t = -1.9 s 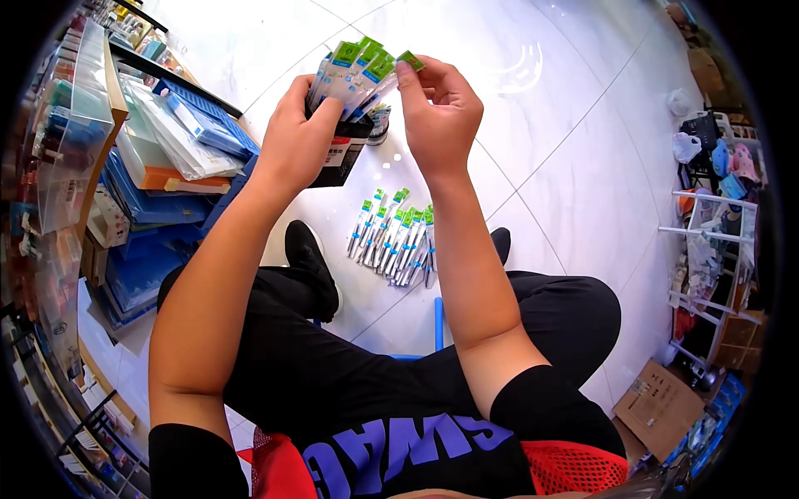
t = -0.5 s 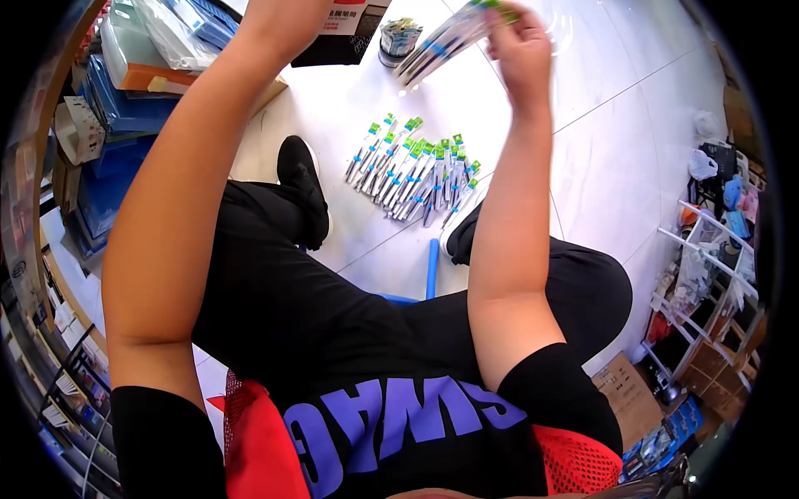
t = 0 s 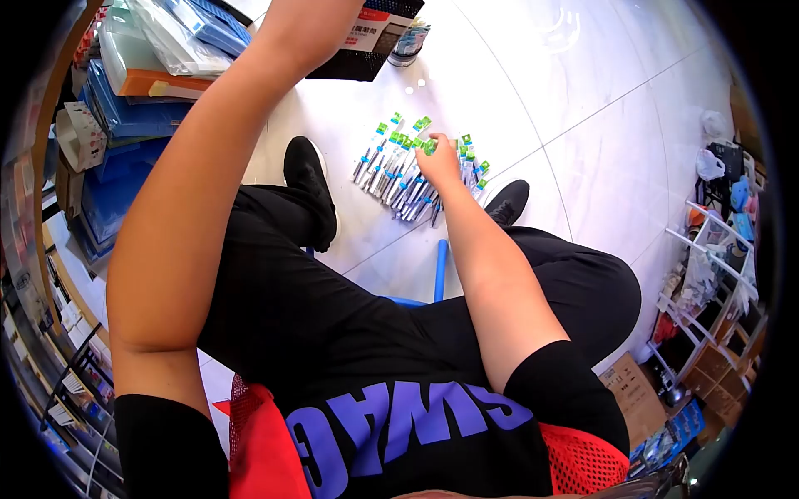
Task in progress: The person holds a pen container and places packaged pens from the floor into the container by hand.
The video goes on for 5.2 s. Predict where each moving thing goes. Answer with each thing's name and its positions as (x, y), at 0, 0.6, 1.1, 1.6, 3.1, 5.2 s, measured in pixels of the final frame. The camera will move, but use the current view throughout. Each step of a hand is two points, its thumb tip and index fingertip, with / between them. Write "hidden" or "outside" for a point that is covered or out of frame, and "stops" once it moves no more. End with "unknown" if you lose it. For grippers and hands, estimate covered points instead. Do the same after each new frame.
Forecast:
black mesh pen holder: (362, 40) (417, 76) (458, 157) (450, 161) (446, 170) hidden
large bunch of green-topped packaged pens: hidden outside (543, 78) (534, 97) (525, 115) hidden
left hand: outside (432, 4)/outside (491, 94)/(496, 66) (484, 105)/(492, 76) (480, 115)/(477, 80) unknown
right hand: (417, 150)/(433, 136) outside (622, 139)/(630, 131) (582, 167)/(602, 126) (559, 167)/(577, 154) unknown

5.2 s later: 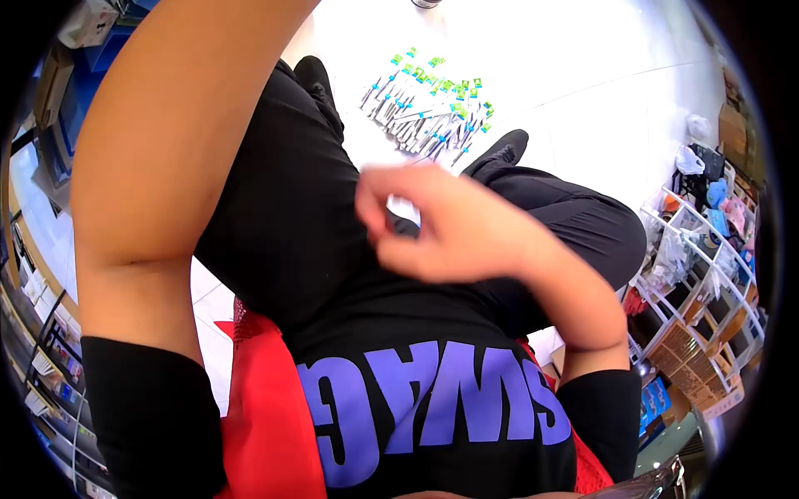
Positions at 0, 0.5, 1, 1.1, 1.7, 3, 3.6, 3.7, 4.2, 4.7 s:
black mesh pen holder: hidden hidden outside (513, 12) (565, 109) (549, 134) (575, 98) (578, 90) (591, 69) (582, 32)
large bunch of green-topped packaged pens: hidden hidden hidden outside (619, 58) (616, 101) (624, 64) (619, 53) (632, 38) (614, 8)

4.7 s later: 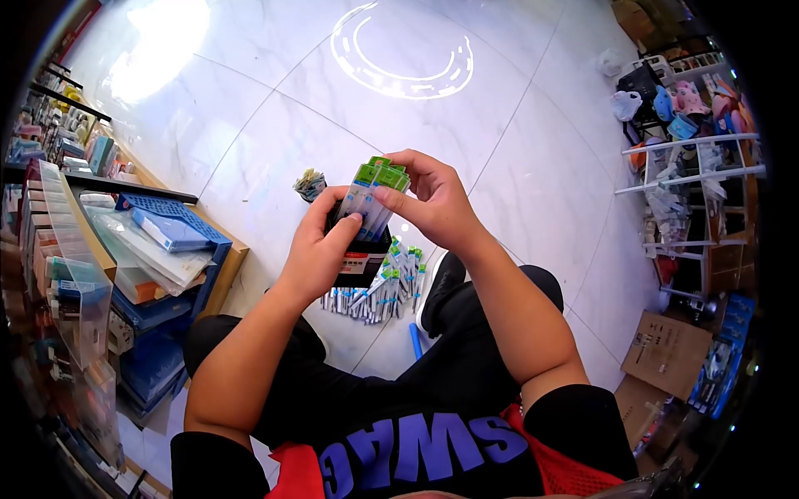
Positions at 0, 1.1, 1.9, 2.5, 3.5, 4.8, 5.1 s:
black mesh pen holder: (358, 261) (355, 299) (351, 295) (348, 295) (299, 255) (298, 265) (301, 265)
large bunch of green-topped packaged pens: (371, 200) (358, 237) (346, 233) (345, 228) (280, 194) (281, 201) (283, 203)
pair of green-topped packaged pens: hidden hidden (367, 258) (366, 257) (399, 234) hidden hidden
left hand: (355, 217)/(362, 200) (346, 263)/(338, 226) (337, 260)/(324, 219) (336, 260)/(323, 220) (269, 220)/(256, 188) (273, 234)/(273, 208) (274, 235)/(274, 208)
right hand: (378, 195)/(375, 166) (391, 243)/(394, 218) (391, 250)/(391, 242) (384, 255)/(378, 241) (403, 206)/(405, 201) (303, 187)/(305, 180) (299, 195)/(309, 174)

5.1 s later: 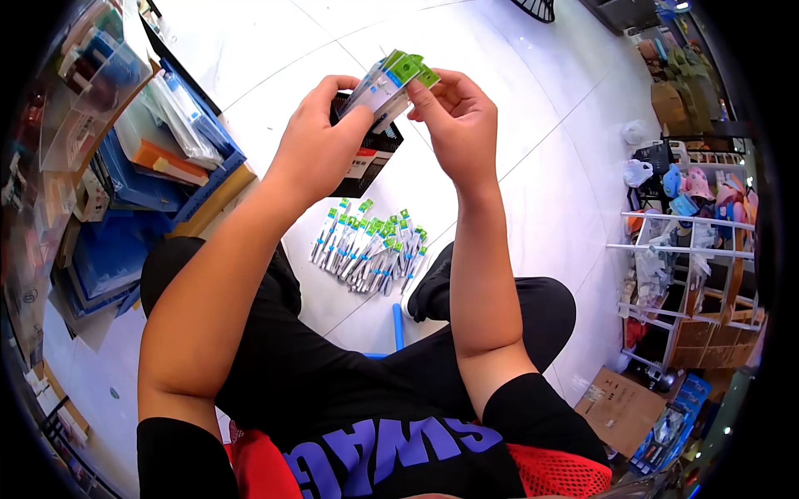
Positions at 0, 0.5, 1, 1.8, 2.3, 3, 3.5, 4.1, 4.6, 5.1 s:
black mesh pen holder: (365, 160) (363, 159) (362, 158) (349, 148) (333, 136) (348, 145) (353, 160) (365, 177) (355, 177) (352, 177)
large bunch of green-topped packaged pens: (381, 89) (378, 86) (375, 84) (367, 75) (341, 75) (365, 75) (377, 82) (391, 100) (378, 98) (371, 98)
few green-topped packaged pens: (399, 104) (397, 98) (397, 99) (456, 81) (398, 147) hidden hidden hidden hidden hidden
left hand: (361, 111)/(357, 97) (359, 109)/(355, 96) (355, 108)/(353, 93) (346, 100)/(343, 85) (325, 84)/(319, 70) (345, 97)/(337, 83) (353, 109)/(349, 87) (374, 123)/(371, 98) (361, 124)/(359, 99) (356, 125)/(353, 100)
right hand: (410, 82)/(416, 75) (400, 82)/(417, 68) (413, 90)/(418, 67) (518, 75)/(525, 59) (420, 122)/(419, 111) (398, 156)/(402, 153) unknown

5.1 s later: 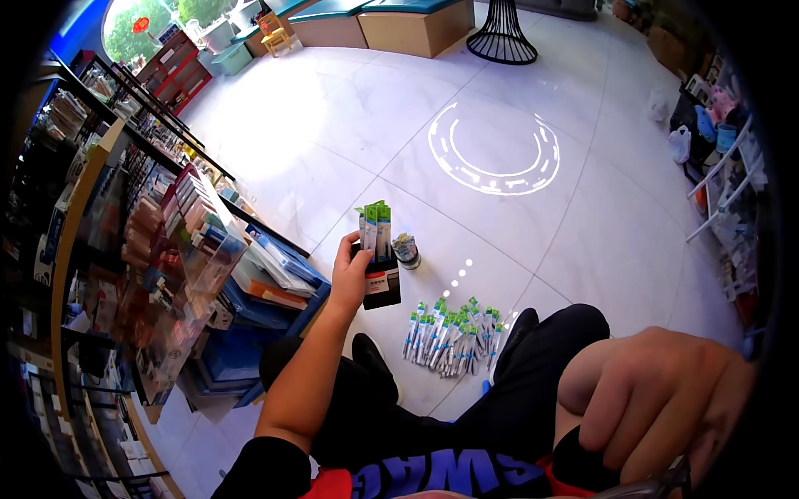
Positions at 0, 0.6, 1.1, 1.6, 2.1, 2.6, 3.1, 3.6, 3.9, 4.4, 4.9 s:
black mesh pen holder: (380, 282) (380, 282) (385, 284) (396, 295) (404, 298) stops
large bunch of green-topped packaged pens: (375, 230) (377, 230) (380, 231) (397, 242) (394, 251) (397, 252) (396, 252) (393, 250) stops
left hand: (369, 250)/(366, 234) (370, 249)/(369, 233) (373, 251)/(372, 233) (387, 263)/(386, 242) (392, 272)/(387, 247) (395, 274)/(390, 252) (396, 274)/(390, 253) (392, 271)/(385, 248) stops
right hand: (662, 481)/(669, 453) (683, 478)/(690, 449) (613, 185)/(590, 161) (425, 215)/(423, 218) (406, 248)/(413, 227) (399, 250)/(412, 230) (410, 246)/(412, 233) (408, 246)/(401, 231) stops

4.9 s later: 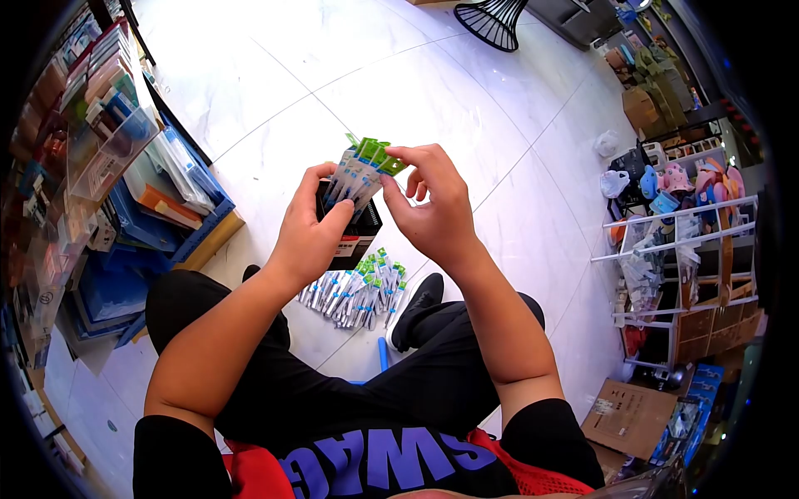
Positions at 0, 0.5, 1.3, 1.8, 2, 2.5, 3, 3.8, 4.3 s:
black mesh pen holder: (352, 242) (352, 242) (352, 242) (351, 243) (349, 242) (344, 242) (352, 250) (321, 195) (320, 196)
large bunch of green-topped packaged pens: (361, 175) (358, 177) (361, 179) (358, 179) (357, 176) (361, 176) (375, 175) (324, 140) (331, 146)
green-topped packaged pen: hidden hidden hidden hidden (378, 193) (387, 187) (393, 193) (393, 180) hidden
left hand: (345, 203)/(339, 172) (344, 204)/(337, 173) (347, 206)/(341, 178) (346, 204)/(340, 177) (343, 202)/(336, 174) (346, 200)/(343, 176) (359, 201)/(363, 196) (304, 145)/(310, 140) (302, 132)/(309, 133)
right hand: (389, 182)/(392, 159) (383, 186)/(387, 159) (384, 186)/(380, 156) (384, 180)/(384, 169) (381, 194)/(387, 180) (396, 170)/(387, 157) (408, 165)/(399, 141) (412, 160)/(408, 147) (385, 227)/(398, 208)

